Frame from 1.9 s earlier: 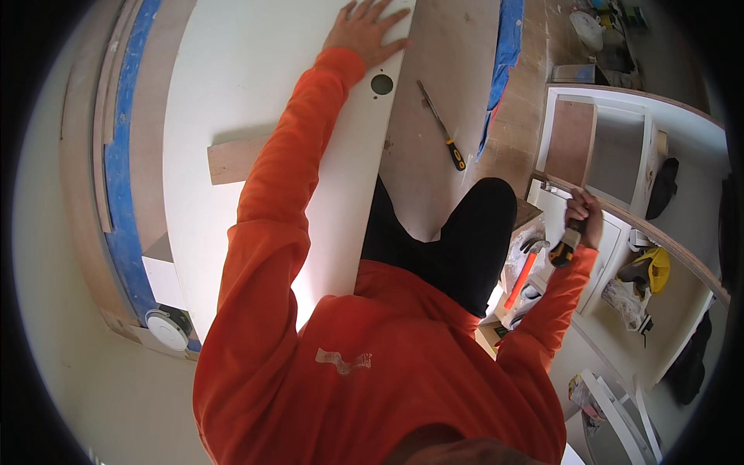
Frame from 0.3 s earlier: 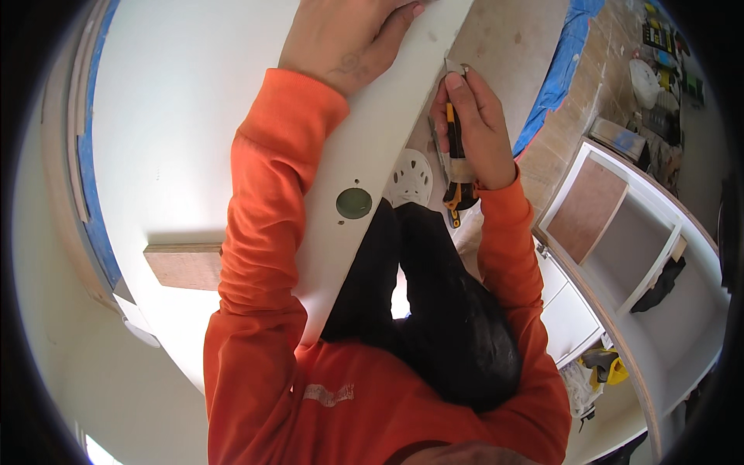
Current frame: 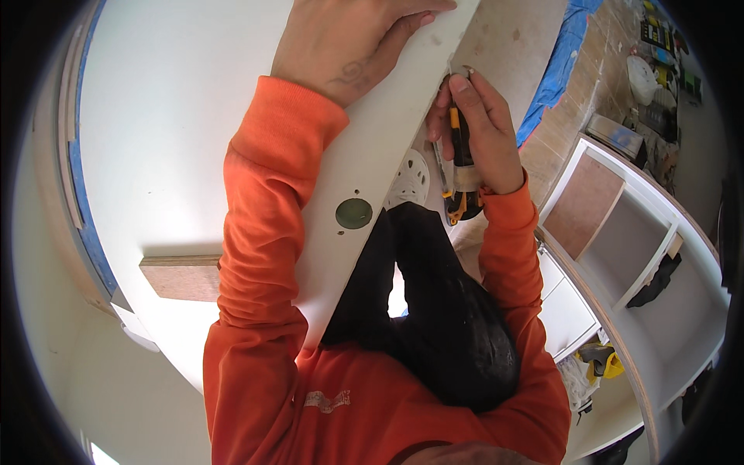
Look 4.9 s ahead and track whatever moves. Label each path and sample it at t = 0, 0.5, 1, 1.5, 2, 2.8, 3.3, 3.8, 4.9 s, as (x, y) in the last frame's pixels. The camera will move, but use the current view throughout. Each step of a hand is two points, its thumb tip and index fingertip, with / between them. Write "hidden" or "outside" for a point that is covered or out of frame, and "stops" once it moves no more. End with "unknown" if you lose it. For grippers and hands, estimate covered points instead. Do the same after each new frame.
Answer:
left hand: (428, 17)/(439, 5) (430, 19)/(441, 8) (420, 11)/(433, 2) (431, 46)/(435, 38) outside outside outside outside outside

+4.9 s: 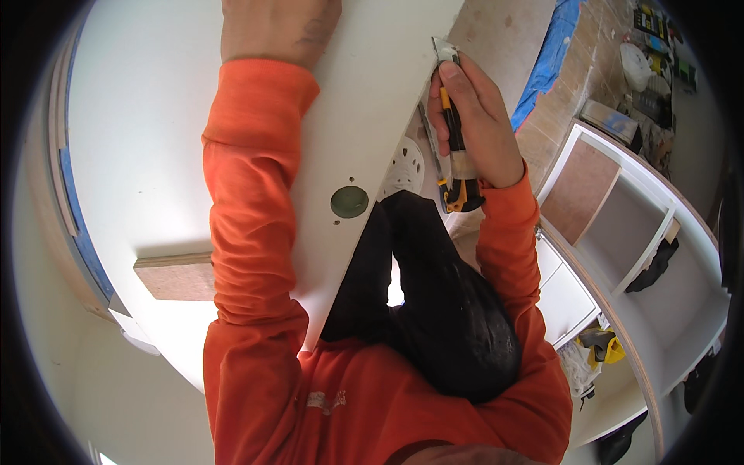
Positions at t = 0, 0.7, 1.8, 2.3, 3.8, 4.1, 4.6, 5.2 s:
black and yellow utility knife: (455, 133) (451, 140) (456, 145) (434, 146) (461, 105) (453, 105) (465, 104) (471, 114)
left hand: outside outside (412, 44)/(400, 21) (405, 97)/(419, 9) (414, 84)/(412, 82) (418, 88)/(414, 93) (419, 83)/(414, 67) (290, 27)/outside
right hand: (450, 63)/(435, 92) (473, 71)/(446, 96) (467, 88)/(441, 97) (441, 82)/(412, 69) (431, 47)/(430, 64) (422, 55)/(422, 68) (461, 51)/(446, 62) (452, 59)/(444, 87)

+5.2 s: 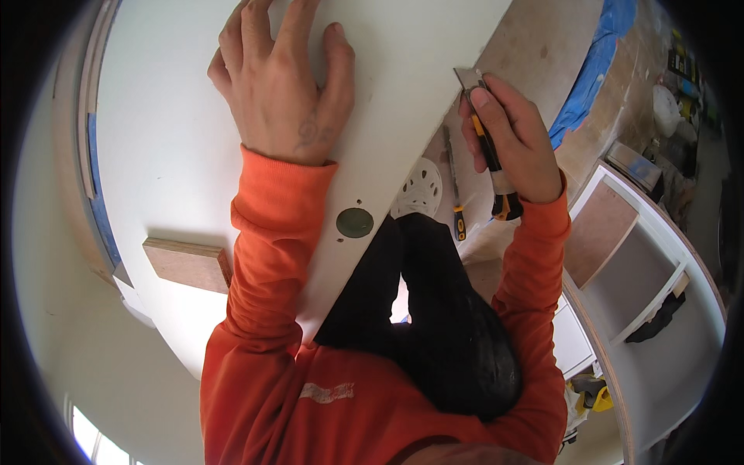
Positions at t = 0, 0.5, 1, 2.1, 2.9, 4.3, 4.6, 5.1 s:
black and yellow utility knife: (488, 149) (494, 147) (491, 144) (499, 150) (499, 152) (468, 168) stops
left hand: (317, 41)/outside (341, 33)/outside (344, 30)/outside (343, 24)/outside (399, 76)/(426, 44) (435, 93)/(435, 88) stops
right hand: (476, 91)/(466, 117) (476, 93)/(473, 126) (472, 90)/(474, 126) (478, 94)/(478, 131) (500, 98)/(480, 108) (467, 116)/(446, 132) (468, 113)/(447, 133) (465, 111)/(442, 128)

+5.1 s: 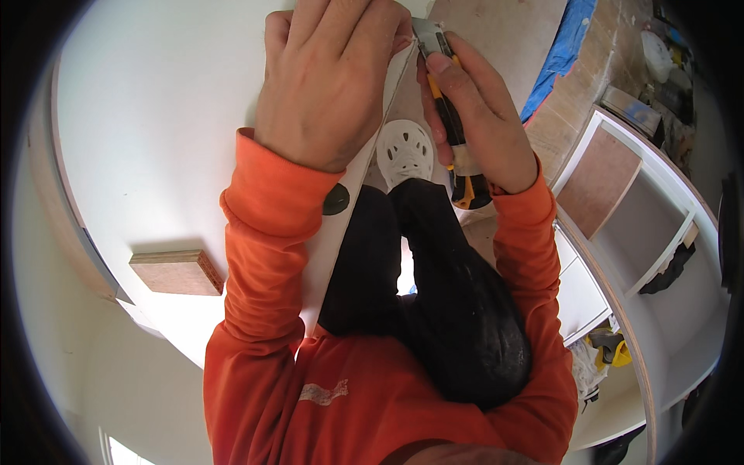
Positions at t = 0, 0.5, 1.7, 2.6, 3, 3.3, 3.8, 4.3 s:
black and yellow utility knife: (450, 119) (447, 125) (460, 132) (440, 129) (438, 122) (442, 120) (431, 114) (432, 118)
left hand: (394, 42)/(393, 36) (399, 39)/(395, 35) (387, 44)/(402, 33) (390, 48)/(391, 38) (391, 41)/(398, 32) (375, 32)/(385, 28) (367, 55)/(377, 46) (370, 61)/(379, 50)
right hand: (437, 54)/(415, 79) (439, 65)/(421, 89) (475, 55)/(441, 81) (440, 49)/(416, 83) (440, 49)/(415, 84) (445, 54)/(418, 77) (423, 61)/(416, 87) (419, 63)/(414, 87)

